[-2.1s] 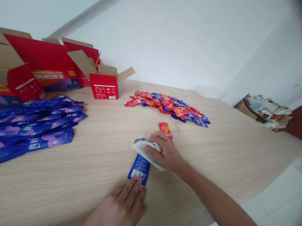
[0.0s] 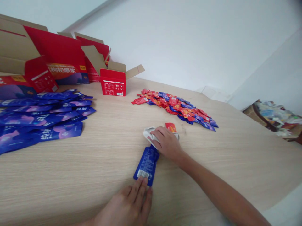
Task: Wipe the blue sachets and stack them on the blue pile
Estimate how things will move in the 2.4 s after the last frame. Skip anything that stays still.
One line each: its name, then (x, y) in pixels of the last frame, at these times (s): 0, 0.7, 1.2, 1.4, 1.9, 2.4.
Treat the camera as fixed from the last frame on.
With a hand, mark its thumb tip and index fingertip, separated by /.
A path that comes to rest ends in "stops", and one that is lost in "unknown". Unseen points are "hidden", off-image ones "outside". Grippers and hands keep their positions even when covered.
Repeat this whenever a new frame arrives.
white wiping cloth: (152, 135) (153, 145) (149, 139) (162, 133) (175, 137) (176, 140)
blue sachet: (147, 165) (147, 166) (146, 165) (148, 163) (147, 165) (152, 159)
left hand: outside/(150, 192) outside/(150, 192) outside/(150, 193) (156, 218)/(154, 188) (156, 150)/(147, 146) (160, 150)/(156, 152)
right hand: (149, 142)/(149, 138) (151, 145)/(151, 142) (150, 142)/(150, 139) (162, 132)/(161, 128) (180, 132)/(177, 130) (180, 133)/(177, 131)

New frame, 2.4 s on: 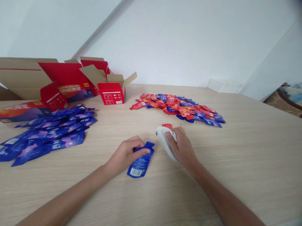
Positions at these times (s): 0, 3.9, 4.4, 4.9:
white wiping cloth: (165, 141) (149, 145) (155, 147) (156, 147)
blue sachet: (141, 161) (143, 178) (142, 168) (145, 166)
left hand: (148, 152)/(145, 154) outside/(146, 212) (147, 196)/(148, 175) (136, 182)/(143, 171)
right hand: (168, 134)/(167, 132) (151, 141)/(152, 137) (156, 142)/(157, 139) (158, 140)/(159, 139)

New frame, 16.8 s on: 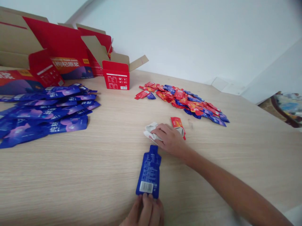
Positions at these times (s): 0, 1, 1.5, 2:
white wiping cloth: (153, 132) (149, 140) (174, 141) (181, 140)
blue sachet: hidden hidden (151, 173) (146, 179)
right hand: (152, 141)/(151, 137) (151, 147)/(150, 142) (177, 138)/(175, 132) (185, 135)/(182, 131)

